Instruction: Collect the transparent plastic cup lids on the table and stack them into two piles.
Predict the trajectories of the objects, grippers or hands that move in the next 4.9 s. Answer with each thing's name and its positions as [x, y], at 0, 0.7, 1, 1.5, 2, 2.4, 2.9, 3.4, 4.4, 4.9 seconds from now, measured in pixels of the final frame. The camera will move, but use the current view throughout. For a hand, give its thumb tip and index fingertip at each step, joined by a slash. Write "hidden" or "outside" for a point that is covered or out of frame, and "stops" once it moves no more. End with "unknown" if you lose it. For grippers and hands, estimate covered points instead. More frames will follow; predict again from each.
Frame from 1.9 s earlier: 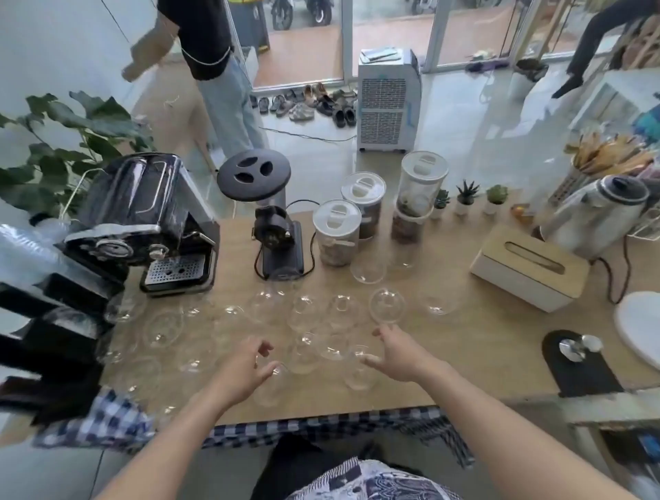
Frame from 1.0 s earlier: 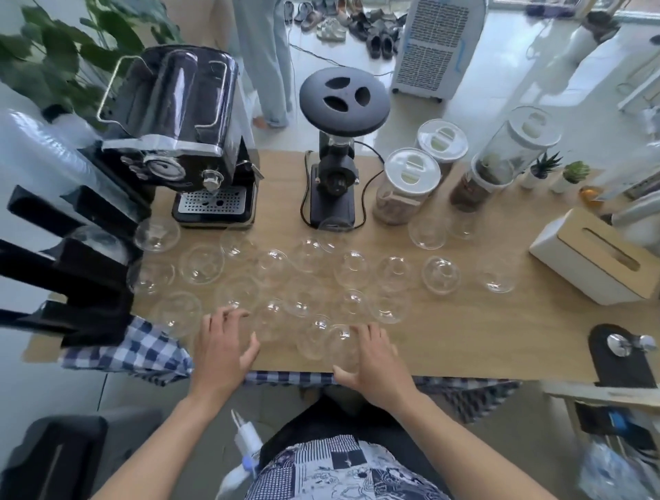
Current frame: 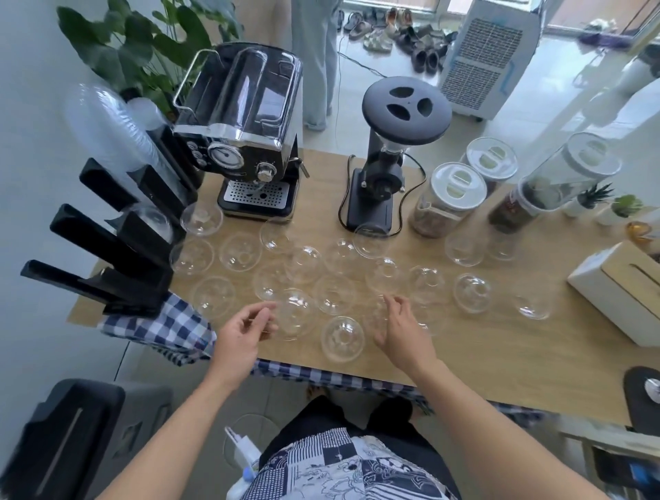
clear plastic dome lid: [292, 309] [341, 337] hidden hidden hidden hidden hidden hidden hidden hidden
clear plastic dome lid: [384, 314] [367, 327] [353, 343] [364, 336] [364, 336] hidden hidden hidden hidden hidden
clear plastic dome lid: [425, 315] [425, 315] [425, 315] [425, 315] [431, 323] [428, 302] [396, 333] [398, 329] [410, 325] [410, 325]
clear plastic dome lid: [293, 321] [293, 321] [293, 321] [293, 321] [308, 321] [346, 330] [371, 335] hidden hidden hidden
clear plastic dome lid: [532, 301] [532, 301] [532, 301] [532, 301] [532, 301] [532, 301] [532, 301] [532, 301] [529, 298] [516, 300]
left hand: [266, 313]/[277, 307] [322, 332]/[324, 328] [320, 331]/[323, 329] [308, 328]/[290, 294] [322, 334]/[298, 301] [357, 350]/[341, 308] [376, 354]/[368, 311] [395, 354]/[384, 305] [402, 287]/[383, 249] [410, 288]/[387, 254]
right hand: [378, 330]/[387, 298] [360, 343]/[379, 309] [351, 356]/[364, 320] [362, 336]/[383, 310] [426, 335]/[427, 336] [429, 318]/[423, 316] [416, 335]/[405, 331] [419, 327]/[418, 327] [506, 301]/[544, 296] [498, 308]/[540, 294]

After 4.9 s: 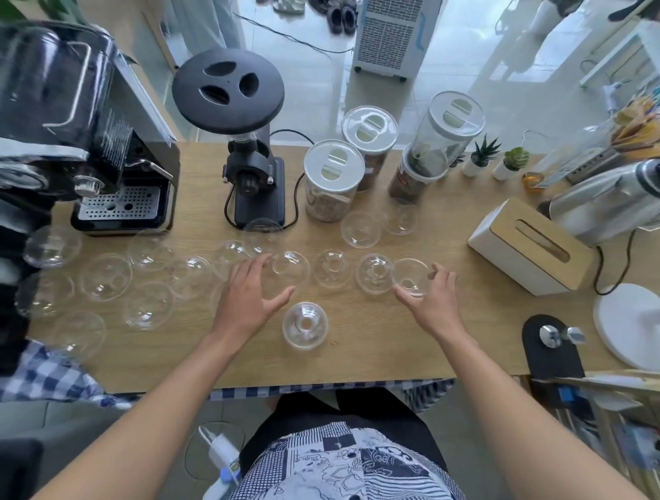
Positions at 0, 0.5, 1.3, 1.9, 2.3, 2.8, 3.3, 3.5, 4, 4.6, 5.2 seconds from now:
clear plastic dome lid: [225, 299] [225, 299] [225, 299] [243, 300] [287, 289] [307, 317] [321, 317] [321, 317] hidden hidden hidden
clear plastic dome lid: [286, 272] [303, 323] hidden hidden hidden hidden hidden hidden hidden hidden hidden
clear plastic dome lid: [410, 277] [344, 326] [297, 329] [302, 324] [305, 324] hidden hidden hidden hidden hidden hidden
clear plastic dome lid: [375, 273] [375, 273] [375, 273] [375, 273] [375, 273] [373, 272] [378, 274] [356, 288] [322, 314] [328, 314] [328, 314]
left hand: [295, 287]/[270, 253] [302, 346]/[293, 302] [256, 337]/[257, 303] [252, 316]/[256, 305] [263, 293]/[276, 289] [285, 306]/[290, 307] [309, 307]/[297, 300] [310, 300]/[301, 300] [283, 293]/[286, 290] [338, 281]/[327, 246] [333, 282]/[322, 244]
right hand: [393, 289]/[435, 265] [336, 347]/[357, 291] [292, 351]/[299, 304] [296, 343]/[306, 285] [351, 285]/[370, 268] [364, 287]/[386, 257] [369, 284]/[390, 259] [346, 303]/[365, 271] [320, 330]/[325, 292] [366, 283]/[381, 257] [372, 283]/[392, 253]

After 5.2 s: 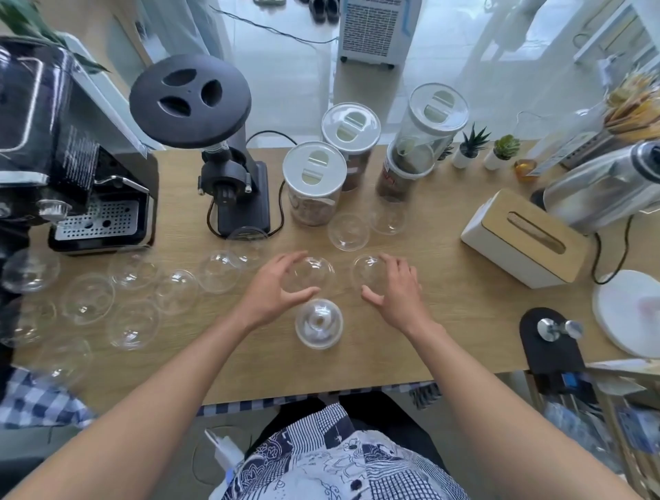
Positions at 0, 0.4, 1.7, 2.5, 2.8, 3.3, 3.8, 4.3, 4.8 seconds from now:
clear plastic dome lid: [370, 274] [345, 290] [325, 319] [325, 319] [325, 319] hidden hidden hidden hidden
clear plastic dome lid: [311, 276] [318, 321] hidden hidden hidden hidden hidden hidden hidden
clear plastic dome lid: [349, 232] [349, 232] [349, 232] [340, 242] [329, 250] [320, 305] hidden hidden hidden
clear plastic dome lid: [389, 218] [389, 218] [389, 218] [390, 226] [380, 232] [348, 284] [323, 318] [323, 322] [288, 317]
left hand: [321, 291]/[308, 251] [325, 341]/[319, 292] [322, 250]/[331, 244] [340, 249]/[340, 246] [315, 250]/[317, 247] [296, 303]/[300, 299] [297, 315]/[299, 314] [307, 302]/[309, 299] [280, 310]/[271, 300]
right hand: [362, 287]/[382, 255] [338, 304]/[360, 268] [389, 248]/[392, 235] [384, 237]/[390, 241] [388, 236]/[385, 247] [374, 284]/[362, 294] [352, 318]/[350, 334] [341, 309]/[346, 314] [289, 310]/[294, 305]

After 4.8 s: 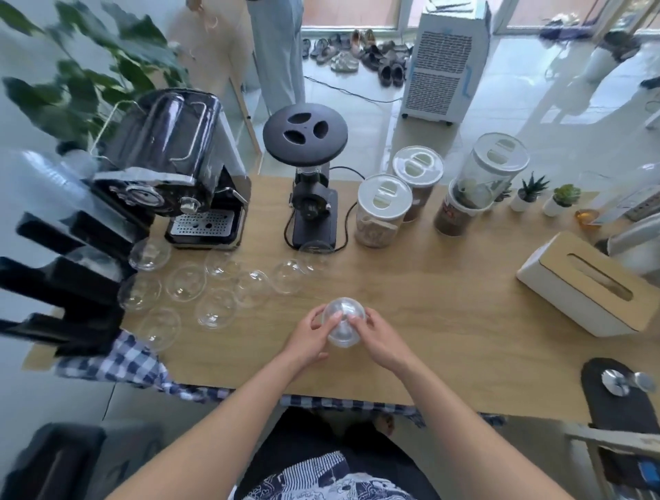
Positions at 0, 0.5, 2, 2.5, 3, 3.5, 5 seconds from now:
clear plastic dome lid: [158, 328] [158, 328] [199, 324] [218, 324] [218, 324] [218, 324] hidden
clear plastic dome lid: [216, 307] [216, 307] [226, 331] hidden hidden hidden hidden
clear plastic dome lid: [139, 292] [139, 292] [139, 292] [139, 292] [136, 297] [134, 293] [226, 326]
left hand: [341, 309]/[331, 303] [275, 299]/[274, 298] [181, 324]/[195, 317] [185, 306]/[191, 303] [148, 315]/[147, 302] [123, 292]/[135, 288] [203, 312]/[210, 314]
right hand: [349, 311]/[351, 310] [328, 289]/[348, 275] [243, 324]/[243, 325] [243, 313]/[249, 310] [234, 298]/[249, 268] [220, 303]/[244, 275] [242, 300]/[270, 281]

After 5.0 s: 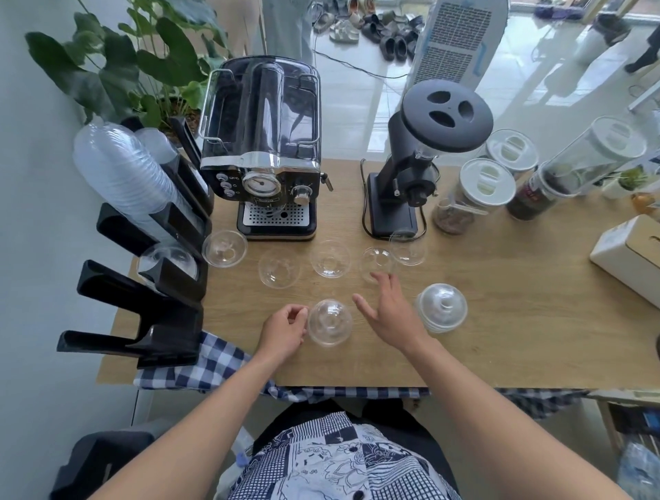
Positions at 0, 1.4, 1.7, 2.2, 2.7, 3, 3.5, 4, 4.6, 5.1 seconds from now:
clear plastic dome lid: [377, 264] [334, 321] [330, 320] [333, 321] hidden hidden hidden hidden hidden hidden
clear plastic dome lid: [279, 268] [282, 289] [286, 293] [306, 297] [335, 319] [338, 319] [338, 318] [338, 318] hidden hidden
clear plastic dome lid: [331, 259] [331, 259] [331, 259] [331, 259] [331, 259] [331, 259] [331, 259] [321, 268] [334, 315] hidden
clear plastic dome lid: [408, 247] [408, 247] [408, 247] [408, 247] [408, 247] [408, 247] [408, 247] [390, 266] [349, 306] [337, 317]
left hand: [304, 308]/[308, 310] [263, 290]/[273, 285] [269, 296]/[278, 290] [286, 300]/[297, 292] [313, 307]/[317, 305] [319, 305]/[319, 302] [313, 277]/[331, 264] [309, 266]/[319, 263] [314, 301]/[322, 301] [312, 305]/[316, 306]
right hand: [355, 295]/[373, 273] [328, 332]/[351, 298] [324, 341]/[337, 298] [324, 342]/[344, 296] [326, 343]/[350, 298] [329, 344]/[355, 295] [385, 277]/[394, 263] [394, 264]/[393, 264] [364, 299]/[358, 304] [350, 311]/[357, 305]

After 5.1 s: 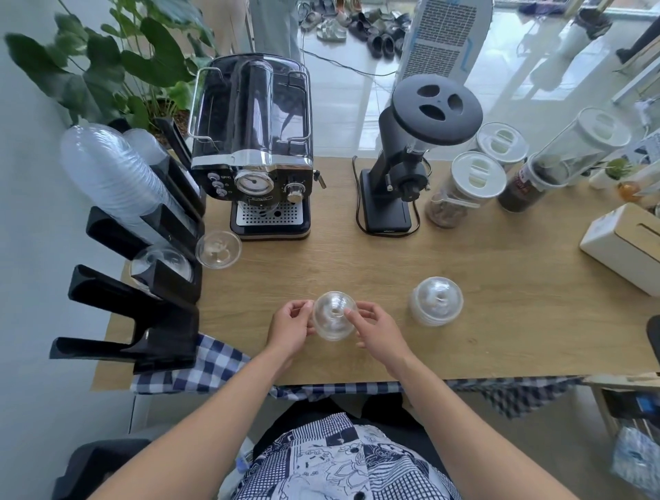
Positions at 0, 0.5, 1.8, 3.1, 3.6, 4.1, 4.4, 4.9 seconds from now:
clear plastic dome lid: [437, 300] [437, 300] [429, 301] [399, 302] stops
clear plastic dome lid: [334, 313] [334, 315] [328, 276] [328, 276] [328, 276] [330, 270] [321, 265] [331, 329]
clear plastic dome lid: [219, 249] [219, 249] [226, 254] [331, 308] [327, 311] [328, 311] [328, 311] hidden
left hand: [309, 303]/[313, 304] [318, 300]/[316, 298] [231, 270]/[236, 257] [307, 297]/[311, 294] [291, 288]/[305, 269] [311, 272]/[308, 271] [291, 252]/[301, 251] [302, 298]/[310, 298]
right hand: [347, 307]/[354, 301] [345, 317]/[353, 293] [400, 294]/[422, 258] [328, 330]/[345, 286] [338, 335]/[338, 293] [382, 313]/[395, 276] [374, 313]/[380, 279] [322, 318]/[343, 292]

